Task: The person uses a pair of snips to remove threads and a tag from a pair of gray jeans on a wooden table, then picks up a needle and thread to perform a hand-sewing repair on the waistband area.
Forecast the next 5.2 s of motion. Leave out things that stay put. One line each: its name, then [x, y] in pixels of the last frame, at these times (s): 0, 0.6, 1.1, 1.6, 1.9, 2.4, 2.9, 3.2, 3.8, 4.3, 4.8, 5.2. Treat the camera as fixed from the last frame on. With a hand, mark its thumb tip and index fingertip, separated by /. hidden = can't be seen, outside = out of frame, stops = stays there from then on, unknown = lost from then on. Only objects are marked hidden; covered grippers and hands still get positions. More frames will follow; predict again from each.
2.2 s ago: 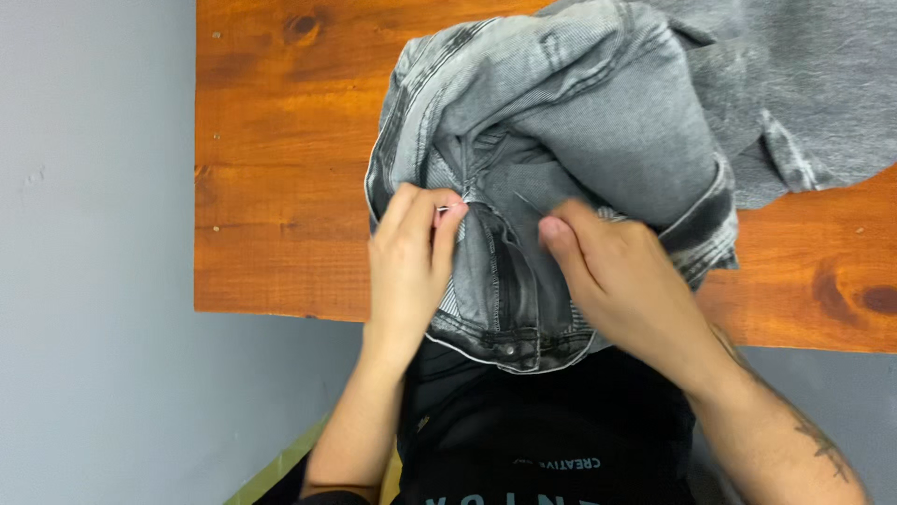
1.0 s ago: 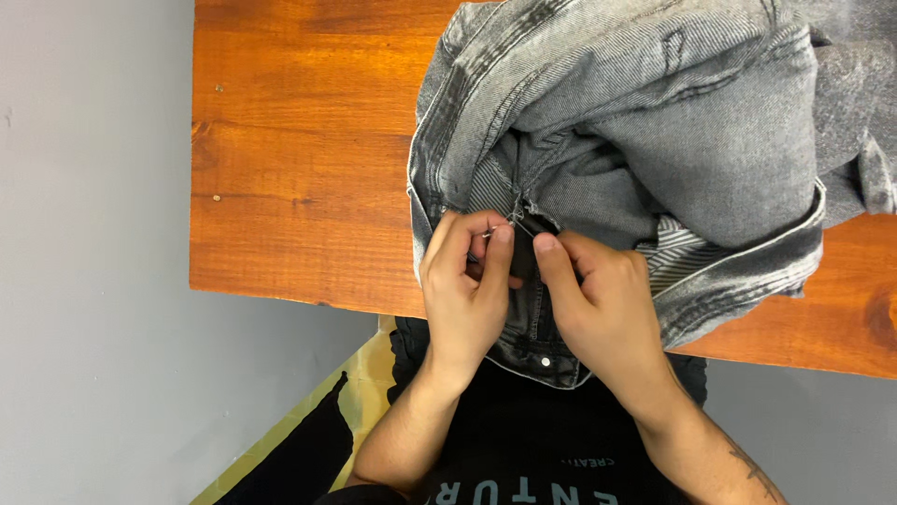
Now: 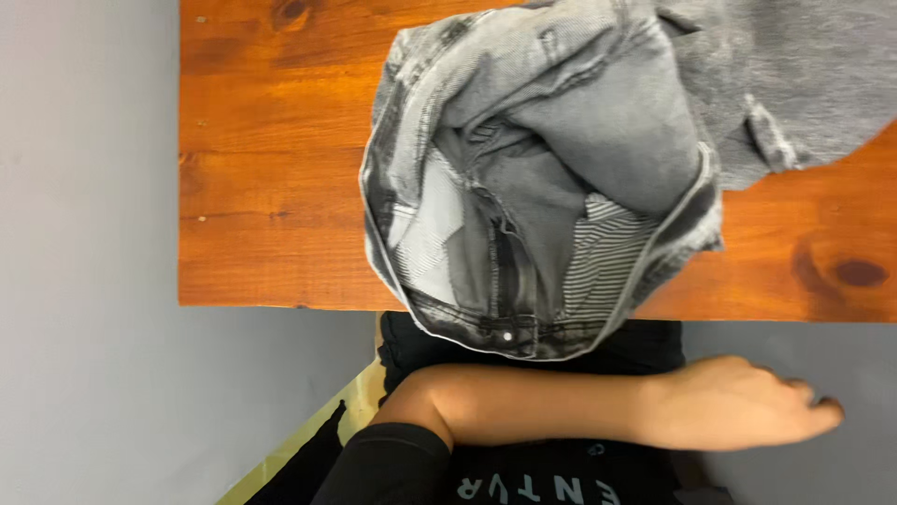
blue-handled thread snips: [501, 208] [495, 178] [530, 182] [546, 179] [554, 170] [552, 167] [531, 192] [539, 188] [546, 185] [556, 164] [548, 176] [564, 168]
left hand: [761, 416]/[812, 422] [507, 230]/[476, 218] [484, 217]/[471, 203] [466, 212]/[475, 212] [458, 207]/[473, 229] [488, 212]/[475, 198] [480, 208]/[476, 208] [487, 212]/[476, 171] [496, 191]/[495, 197] [480, 209]/[485, 202] [490, 193]/[497, 176] [503, 192]/[488, 196]
right hand: [771, 315]/[770, 292] [483, 194]/[483, 181] [490, 188]/[494, 202] [512, 184]/[511, 193] [521, 174]/[516, 184] [505, 187]/[506, 186] [502, 207]/[502, 198] [513, 198]/[508, 206] [506, 199]/[508, 196] [516, 189]/[513, 183] [494, 213]/[504, 185] [514, 187]/[514, 176]

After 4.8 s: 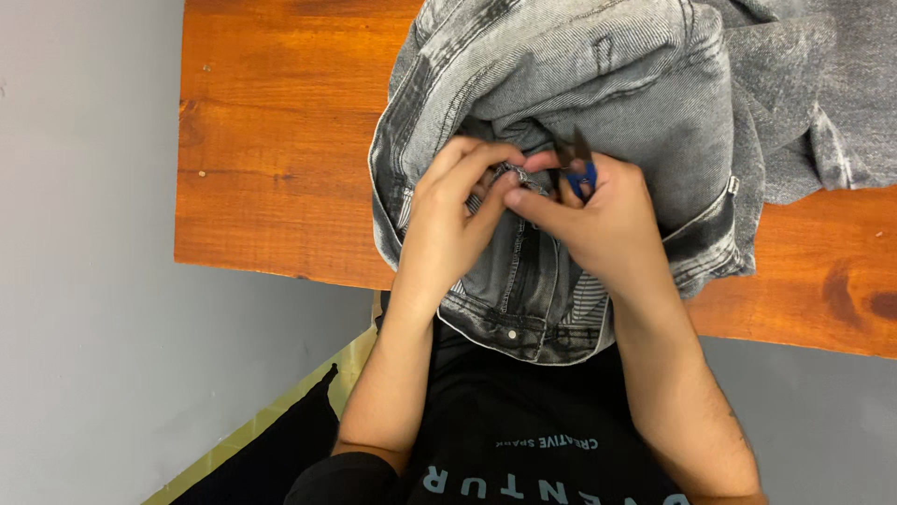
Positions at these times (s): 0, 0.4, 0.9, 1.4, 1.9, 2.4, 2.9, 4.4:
blue-handled thread snips: [579, 171] [597, 164] [569, 187] [584, 176] [587, 171] [579, 182] [588, 182] [589, 188]
left hand: [514, 185]/[524, 167] [530, 186]/[512, 189] [507, 180]/[508, 177] [528, 190]/[516, 182] [492, 187]/[495, 194] [515, 187]/[505, 170] [485, 185]/[486, 187] [522, 193]/[509, 167]
right hand: [514, 206]/[529, 176] [539, 180]/[541, 167] [515, 212]/[523, 187] [538, 178]/[535, 186] [548, 178]/[542, 188] [536, 179]/[532, 187] [545, 177]/[539, 183] [543, 183]/[538, 185]

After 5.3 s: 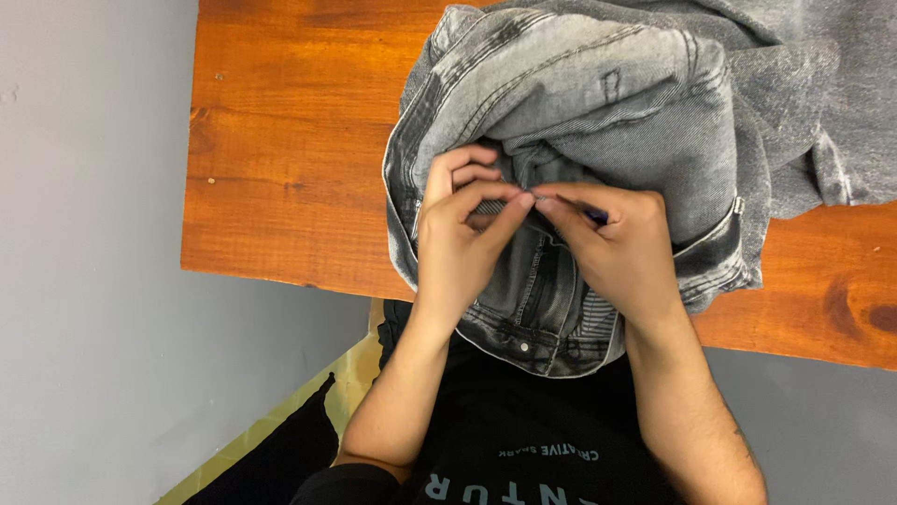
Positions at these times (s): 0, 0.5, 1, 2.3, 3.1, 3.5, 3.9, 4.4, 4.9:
blue-handled thread snips: [593, 213] [562, 202] hidden hidden [628, 197] [623, 211] [634, 209] [594, 251] [539, 238]
left hand: [528, 205]/[519, 200] [499, 202]/[505, 207] [499, 206]/[510, 210] [761, 478]/[792, 486] [558, 227]/[552, 173] [571, 202]/[577, 197] [542, 190]/[543, 195] [508, 219]/[515, 220] [503, 226]/[510, 226]
right hand: [545, 207]/[532, 195] [563, 194]/[545, 205] [535, 191]/[598, 176] [875, 226]/[843, 207] [580, 195]/[560, 201] [580, 204]/[569, 219] [586, 199]/[592, 219] [594, 270]/[579, 274] [546, 249]/[570, 295]

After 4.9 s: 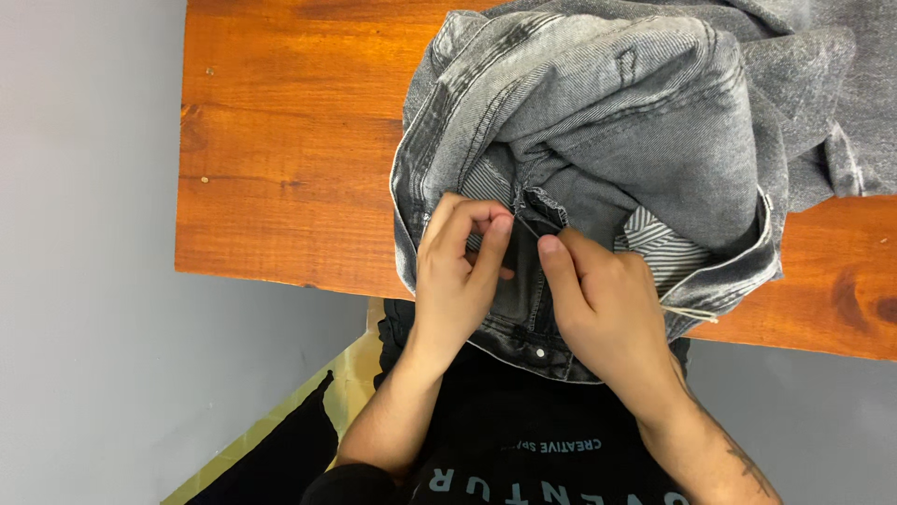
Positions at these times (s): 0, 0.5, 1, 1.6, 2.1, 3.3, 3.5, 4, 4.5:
blue-handled thread snips: [540, 238] [537, 240] [587, 216] [650, 185] [632, 218] [626, 191] [617, 188] [614, 190] [607, 193]
left hand: [503, 227]/[510, 227] [511, 234]/[514, 236] [753, 480]/[785, 488] [563, 253]/[538, 190] [556, 209]/[553, 197] [572, 225]/[557, 201] [572, 225]/[558, 202] [574, 226]/[558, 204] [580, 233]/[563, 206]

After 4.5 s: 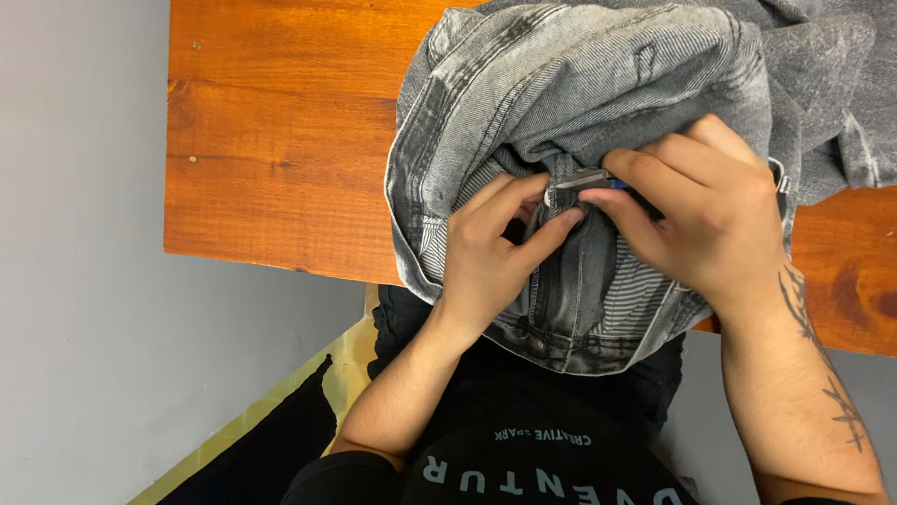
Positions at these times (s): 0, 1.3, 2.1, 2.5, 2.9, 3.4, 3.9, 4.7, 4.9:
blue-handled thread snips: [605, 180] [563, 220] [559, 217] [587, 225] [621, 236] [661, 248] [650, 226] [539, 272] [536, 269]
left hand: [576, 221]/[559, 192] [541, 211]/[539, 220] [541, 212]/[538, 224] [536, 212]/[535, 221] [743, 434]/[800, 444] [575, 245]/[531, 254] [538, 250]/[543, 254] [514, 249]/[515, 254] [512, 255]/[513, 260]
right hand: [582, 194]/[610, 173] [574, 230]/[586, 291] [572, 225]/[593, 286] [588, 233]/[617, 299] unknown

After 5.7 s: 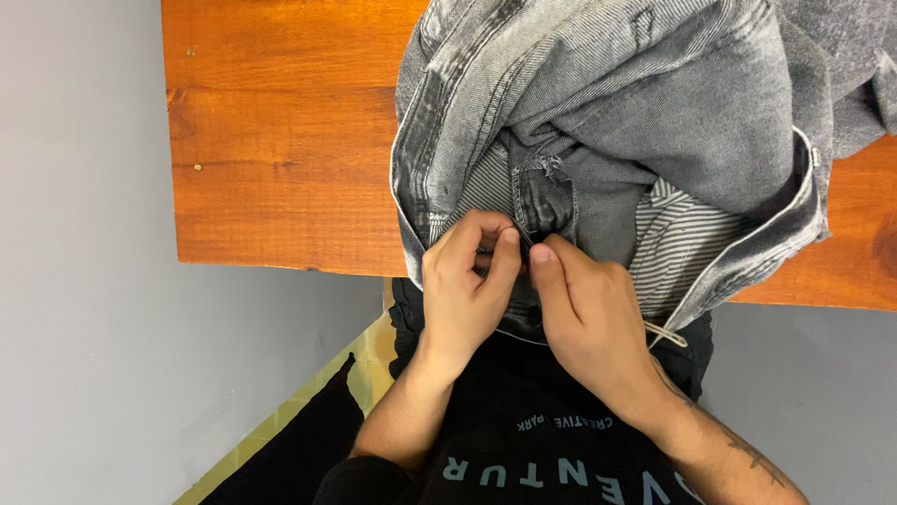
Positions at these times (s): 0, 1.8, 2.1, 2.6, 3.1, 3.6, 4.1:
gray denim jeans: [645, 123] [621, 118] [624, 125] [599, 34] [600, 72] [606, 67] [606, 81]
blue-handled thread snips: [531, 245] hidden [563, 190] [627, 65] [617, 142] [571, 179] [513, 185]
left hand: [510, 235]/[513, 243] [780, 452]/[768, 432] [548, 275]/[506, 215] [536, 162]/[501, 154] [504, 172]/[499, 182] [484, 182]/[492, 193] [475, 179]/[483, 185]
right hand: [547, 250]/[542, 300] [888, 327]/outside [534, 223]/[551, 189] [566, 84]/[578, 124] [566, 141]/[566, 168] [591, 179]/[577, 253] [523, 184]/[548, 249]

